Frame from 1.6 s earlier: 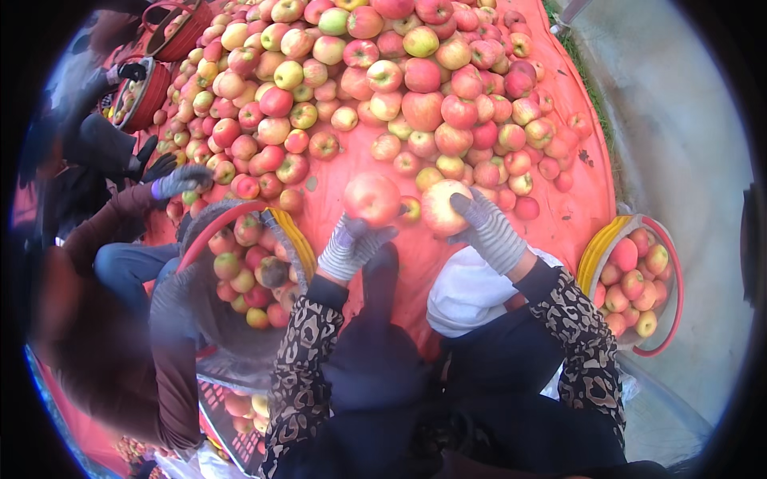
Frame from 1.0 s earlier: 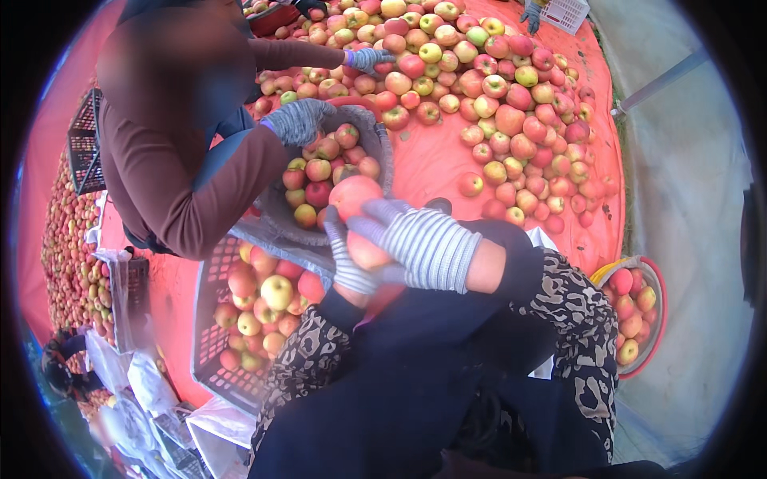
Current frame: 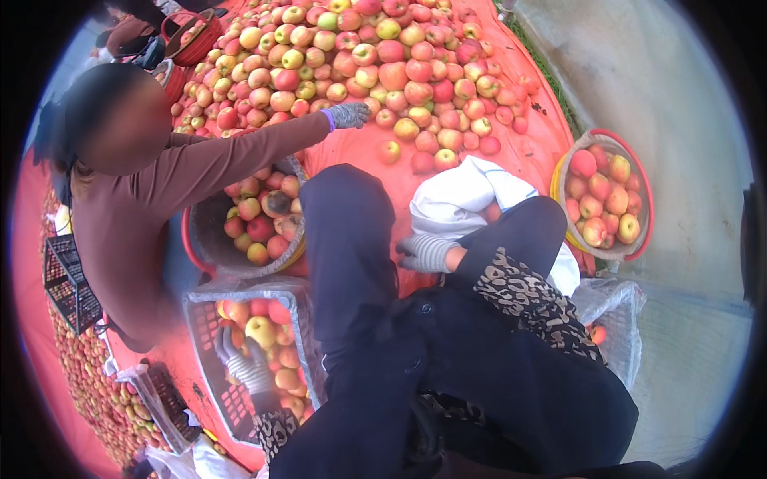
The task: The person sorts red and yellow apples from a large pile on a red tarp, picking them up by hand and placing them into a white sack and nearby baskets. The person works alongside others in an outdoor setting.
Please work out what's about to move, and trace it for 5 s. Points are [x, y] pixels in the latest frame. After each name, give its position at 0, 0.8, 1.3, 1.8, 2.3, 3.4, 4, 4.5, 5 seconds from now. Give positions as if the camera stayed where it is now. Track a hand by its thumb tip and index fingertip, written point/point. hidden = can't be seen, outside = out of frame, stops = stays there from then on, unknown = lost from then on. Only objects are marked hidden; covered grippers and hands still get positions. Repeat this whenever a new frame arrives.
yellow-red apple: [446, 159] [446, 159] [446, 159] [446, 159] [446, 159] [446, 159] [445, 165] [438, 160] [409, 126]
white sack: [467, 201] [467, 201] [467, 201] [467, 201] [463, 199] [513, 149] stops
left hand: [248, 339]/[227, 328] [309, 308]/[306, 292] [308, 322]/[304, 304] [310, 305]/[307, 286] [310, 303]/[309, 285] [271, 258]/[276, 249] [363, 67]/[366, 53] [362, 95]/[367, 91] [382, 114]/[392, 122]
right hand: [400, 263]/[401, 252] [380, 330]/[380, 331] [384, 349]/[384, 352] [401, 179]/[401, 169] [523, 180]/[526, 166] [470, 118]/[469, 108] [433, 173]/[456, 157] [450, 150]/[437, 156] [435, 114]/[418, 113]

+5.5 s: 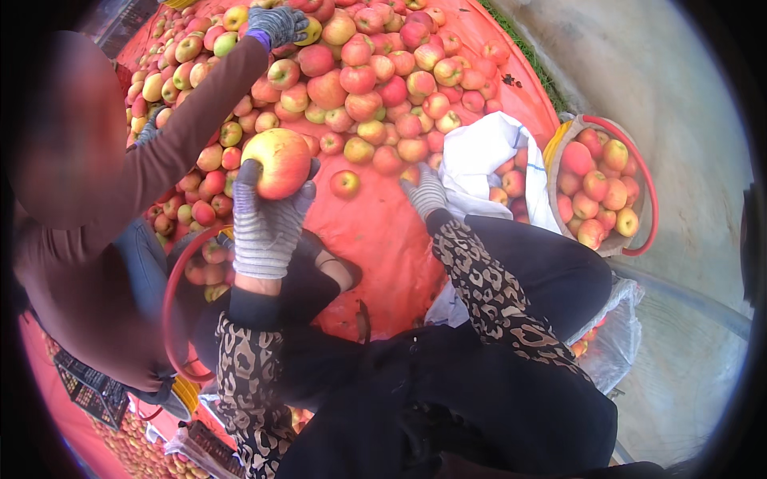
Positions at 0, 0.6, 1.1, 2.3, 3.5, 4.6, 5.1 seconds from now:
yellow-red apple: [277, 163] [284, 180] [274, 208] hidden hidden hidden hidden
red and yellow apple: [410, 177] [381, 188] [319, 233] hidden hidden hidden hidden
red apple: [308, 145] [308, 145] [308, 145] [308, 145] [311, 227] [269, 168] [269, 168]
red apple: hidden hidden hidden [264, 228] [264, 228] [264, 228] [296, 223]
left hand: [248, 161]/[284, 147] [260, 175]/[288, 163] [243, 224]/[298, 188] [229, 388]/[207, 384] [278, 220]/[309, 207] [288, 241]/[260, 231] [310, 226]/[280, 218]
right hand: [403, 181]/[421, 161] [400, 168]/[371, 180] [398, 213]/[365, 203] [452, 231]/[435, 205] [443, 289]/[433, 255] [427, 289]/[422, 253] [444, 290]/[439, 254]

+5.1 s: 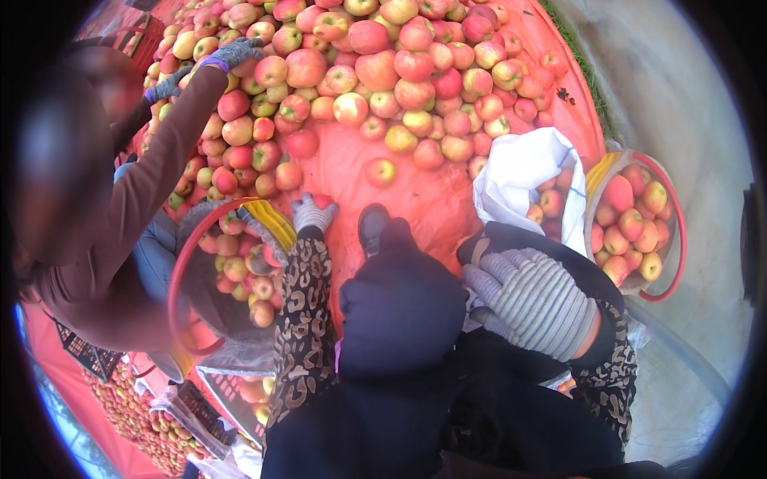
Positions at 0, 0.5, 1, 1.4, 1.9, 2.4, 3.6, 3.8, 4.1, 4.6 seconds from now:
red and yellow apple: [381, 171] [381, 171] [385, 165] [387, 161] [343, 216] [239, 404] hidden hidden hidden hidden
red apple: [321, 202] [329, 208] [375, 177] [408, 181] [285, 222] [217, 408] hidden hidden hidden hidden
yellow-red apple: hidden hidden [349, 198] [349, 198] [349, 198] [349, 198] [358, 190] [356, 190] [468, 183] [478, 219]
left hand: [336, 208]/[305, 195] [301, 210]/[320, 188] [379, 181]/[374, 173] [412, 197]/[400, 172] [370, 227]/[342, 204] [251, 398]/[247, 382] [367, 185]/[347, 178] [327, 180]/[367, 181] [421, 174]/[448, 143] [347, 174]/[316, 156]
right hand: [478, 315]/[481, 277] [482, 303]/[482, 269] [482, 306]/[485, 270] [493, 308]/[492, 269] [493, 299]/[489, 267] [496, 288]/[491, 256] [488, 287]/[482, 257] [499, 278]/[487, 249] [505, 167]/[474, 148] [529, 213]/[472, 170]

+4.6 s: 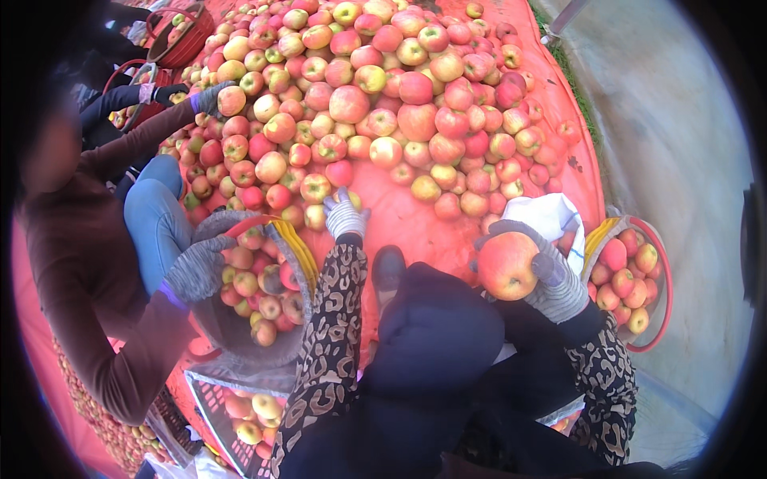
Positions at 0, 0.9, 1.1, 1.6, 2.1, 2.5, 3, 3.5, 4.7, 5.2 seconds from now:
yellow-red apple: [508, 265] [523, 230] [449, 303] [265, 454] hidden hidden hidden hidden hidden hidden
yellow-green apple: [350, 200] [369, 261] [365, 267] [258, 416] hidden hidden hidden hidden hidden hidden
yellow and orange apple: [316, 217] [316, 217] [316, 217] [316, 217] [316, 217] [316, 217] [331, 215] [484, 223] [568, 200] [667, 275]
small red apple: hidden hidden hidden hidden hidden hidden hidden hidden [399, 143] [593, 255]
left hand: [369, 213]/[342, 190] [347, 268]/[377, 239] [332, 269]/[392, 238] [245, 425]/[269, 422] [279, 435]/[278, 433] [342, 234]/[309, 213] [319, 210]/[323, 208] [466, 193]/[471, 166] [379, 129]/[408, 141] [575, 295]/[609, 199]
right hand: [552, 261]/[504, 225] [554, 216]/[518, 198] [433, 342]/[442, 261] [467, 324]/[457, 283] [460, 318]/[450, 283] [474, 313]/[465, 280] [483, 302]/[475, 266] [490, 234]/[473, 207] [588, 208]/[550, 183] [673, 298]/[648, 234]

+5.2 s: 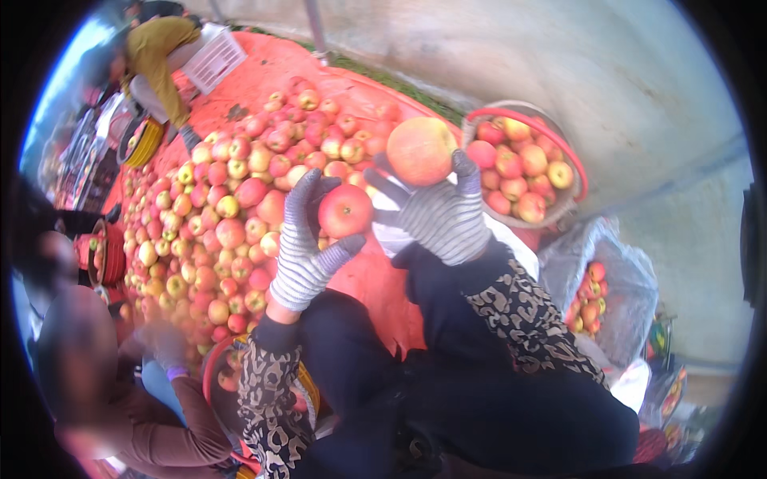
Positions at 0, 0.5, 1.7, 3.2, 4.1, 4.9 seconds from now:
yellow and orange apple: [422, 150] [619, 267] hidden hidden hidden hidden
small red apple: [345, 211] [595, 256] hidden hidden hidden hidden
pink-red apple: hidden hidden [274, 330] [267, 269] [314, 240] [245, 415]
pale yellow-red apple: [271, 247] [271, 247] [271, 247] [271, 247] [278, 250] [253, 359]
left hand: [364, 243]/[319, 172] [379, 236]/[373, 196] [312, 468]/[309, 458] [269, 275]/[302, 261] [257, 257]/[276, 243] [247, 385]/[253, 341]
right hand: [467, 150]/[394, 142] [626, 277]/[615, 255] [376, 244]/[362, 235] [330, 263]/[320, 243] [326, 239]/[318, 239] [300, 386]/[254, 365]

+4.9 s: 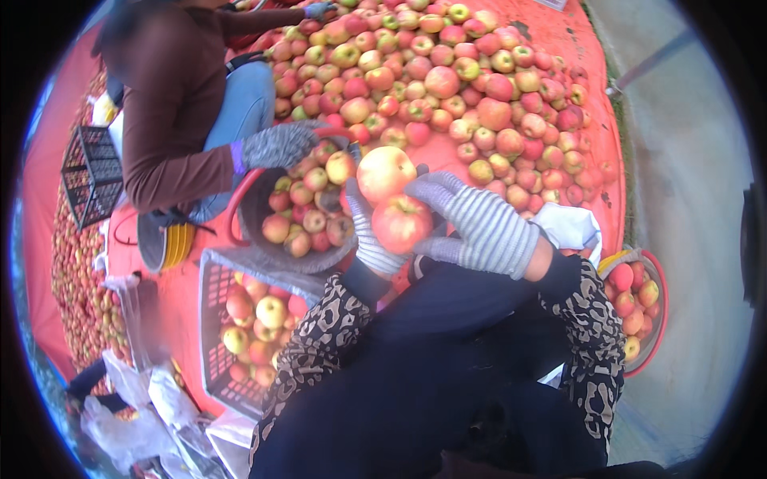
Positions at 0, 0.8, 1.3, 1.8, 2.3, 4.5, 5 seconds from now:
pink-red apple: [401, 223] [263, 385] hidden hidden hidden hidden hidden
yellow apple: hidden hidden hidden [407, 112] [457, 152] [249, 325] hidden
left hand: [343, 183]/[406, 166] [228, 366]/[242, 363] [364, 207]/[366, 183] [421, 124]/[404, 99] [446, 125]/[475, 143] [233, 318]/[249, 317] [276, 356]/[271, 347]
right hand: [426, 250]/[416, 188] [499, 215]/[492, 191] [533, 216]/[532, 190] [528, 241]/[526, 216] [525, 219]/[530, 184] [532, 194]/[529, 165] [520, 203]/[517, 178]

